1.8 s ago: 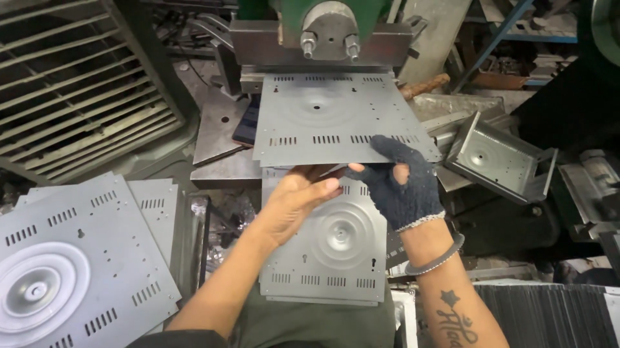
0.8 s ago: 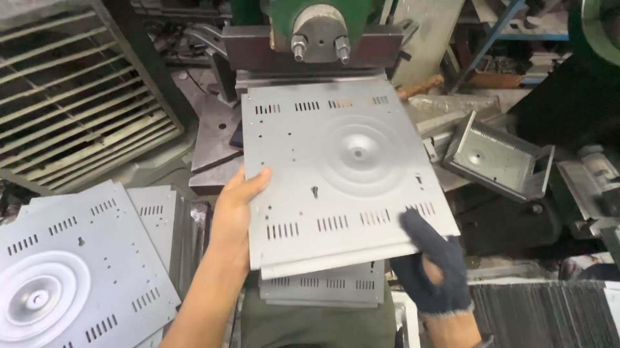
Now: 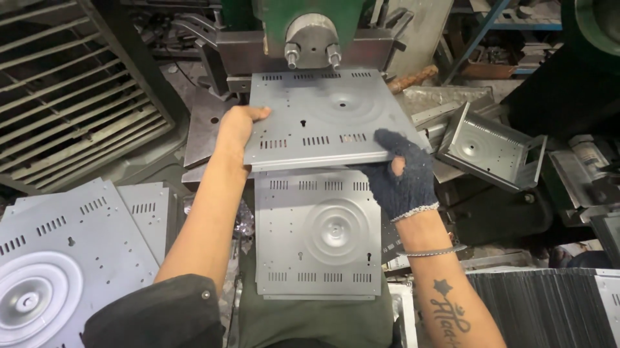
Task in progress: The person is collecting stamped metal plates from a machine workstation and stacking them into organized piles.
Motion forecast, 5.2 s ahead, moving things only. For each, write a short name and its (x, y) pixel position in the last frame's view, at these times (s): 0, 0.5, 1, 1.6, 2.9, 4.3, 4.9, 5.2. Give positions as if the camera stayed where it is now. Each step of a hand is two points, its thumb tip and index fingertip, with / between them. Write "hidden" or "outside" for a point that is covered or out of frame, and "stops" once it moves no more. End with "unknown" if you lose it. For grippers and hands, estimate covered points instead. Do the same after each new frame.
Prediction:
stamped metal plate: (327, 116) (326, 178) (312, 237) (311, 244) stops
stamped metal plate: (60, 280) (60, 280) (37, 305) outside (322, 116) (353, 176) (333, 133) (325, 107)
left hand: (271, 112)/(261, 117) (267, 207)/(266, 192) (54, 272)/(3, 260) outside (242, 138)/(250, 132) (215, 171)/(263, 147) (272, 152)/(275, 140) (263, 112)/(262, 116)
right hand: (357, 163)/(377, 138) (366, 257)/(359, 250) (345, 286)/(332, 295) (300, 267)/(291, 277) (332, 170)/(358, 148) (407, 209)/(428, 184) (366, 200)/(384, 175) (348, 165)/(374, 133)

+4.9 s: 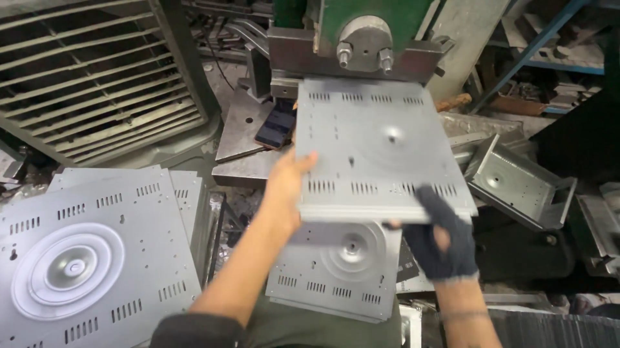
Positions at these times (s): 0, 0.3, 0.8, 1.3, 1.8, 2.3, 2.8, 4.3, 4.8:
stamped metal plate: (373, 150) (367, 123) (361, 127) (355, 169) (349, 250) stops
stamped metal plate: (97, 261) (97, 261) (97, 261) (97, 261) (97, 261) (144, 247) (341, 195) (370, 154) (357, 192)
left hand: (312, 160)/(314, 148) (306, 121)/(303, 124) (300, 124)/(292, 127) (295, 196)/(298, 193) (274, 288)/(274, 270) (264, 259)/(262, 275) (293, 213)/(253, 180) (355, 190)/(362, 188) (285, 189)/(296, 175)
right hand: (397, 220)/(420, 197) (385, 182)/(415, 155) (371, 185)/(402, 158) (374, 250)/(388, 229) (374, 319)/(358, 334) (319, 312)/(305, 304) (365, 269)/(369, 247) (395, 231)/(387, 224) (390, 255)/(406, 232)

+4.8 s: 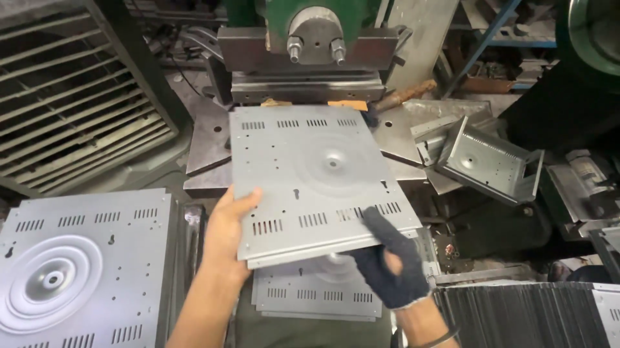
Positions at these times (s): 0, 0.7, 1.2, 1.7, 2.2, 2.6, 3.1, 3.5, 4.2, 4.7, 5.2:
stamped metal plate: (315, 182) (330, 122) (317, 151) (322, 245) (316, 245) stops
stamped metal plate: (79, 276) (79, 276) (79, 276) (79, 276) (79, 276) (70, 280) (82, 277) (86, 272) (67, 297) (174, 302) (44, 309)
left hand: (244, 186)/(256, 172) (273, 124)/(265, 124) (265, 186)/(265, 177) (197, 217)/(188, 209) outside outside outside outside outside outside outside
right hand: (355, 239)/(367, 215) (346, 167)/(371, 146) (351, 212)/(350, 205) (347, 316)/(341, 313) (291, 276)/(282, 286) (263, 304)/(255, 314) (290, 299)/(283, 307) (165, 315)/(160, 321) (135, 322)/(134, 303) (231, 287)/(228, 287) (237, 213)/(218, 211)

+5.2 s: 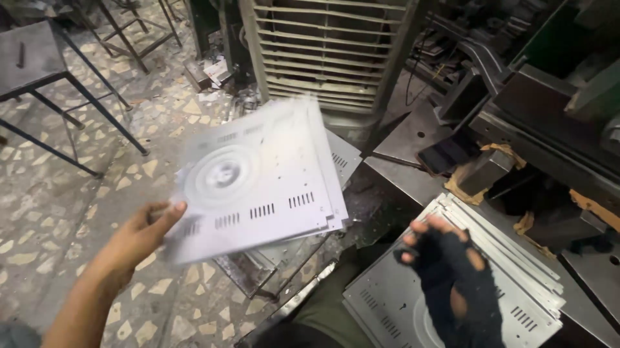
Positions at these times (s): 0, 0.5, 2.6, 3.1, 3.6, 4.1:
stamped metal plate: (252, 179) (278, 146) outside outside outside outside
left hand: (180, 204)/(167, 206) (215, 202)/(219, 147) (511, 186)/(536, 228) (582, 211)/(573, 187) (530, 177)/(513, 159) (524, 181)/(513, 160)
right hand: (454, 239)/(427, 219) (436, 311)/(418, 297) outside outside (589, 280)/outside (571, 279)/outside

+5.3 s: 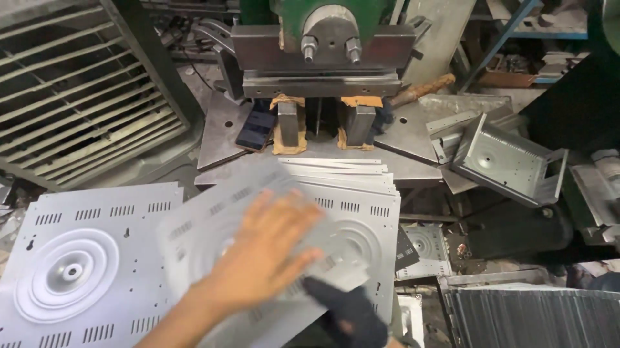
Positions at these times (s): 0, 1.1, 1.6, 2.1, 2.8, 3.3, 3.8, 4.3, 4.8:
stamped metal plate: (266, 256) (336, 119) (333, 134) (361, 201) (348, 116) (319, 138) (328, 266) (322, 266) (322, 266)
stamped metal plate: (95, 269) (95, 269) (95, 269) (95, 269) (95, 269) (95, 269) (95, 269) (90, 274) (62, 275)
left hand: (314, 253)/(317, 211) (303, 191)/(293, 161) (322, 165)/(337, 165) (247, 167)/(285, 153) (296, 110)/(279, 119) (268, 144)/(265, 143) (188, 203)/(182, 189) outside (59, 304)/outside
right hand: (320, 280)/(315, 243) (345, 170)/(372, 149) (356, 207)/(353, 186) (417, 261)/(413, 239) (365, 171)/(396, 141) (358, 197)/(355, 184) (373, 298)/(351, 310) (318, 285)/(305, 294) (216, 317)/(211, 298)

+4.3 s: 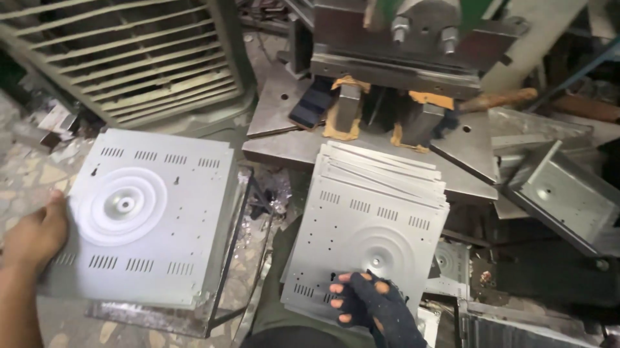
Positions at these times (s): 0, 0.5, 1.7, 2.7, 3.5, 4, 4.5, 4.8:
stamped metal plate: (145, 213) (138, 209) (87, 235) (546, 120) (481, 109) (479, 174) (517, 139) (516, 116)
left hand: (55, 195)/(52, 219) (121, 234)/(65, 233) (24, 343)/(27, 327) (407, 143)/(385, 115) (413, 129)/(403, 150) (360, 195)/(367, 169) (372, 155)/(366, 122) (390, 118)/(387, 97)
right hand: (358, 276)/(341, 281) (256, 281)/(251, 262) (298, 273)/(285, 275) (493, 187)/(532, 171) (412, 177)/(442, 161) (437, 244)/(467, 222) (444, 219)/(470, 200) (461, 184)/(501, 158)

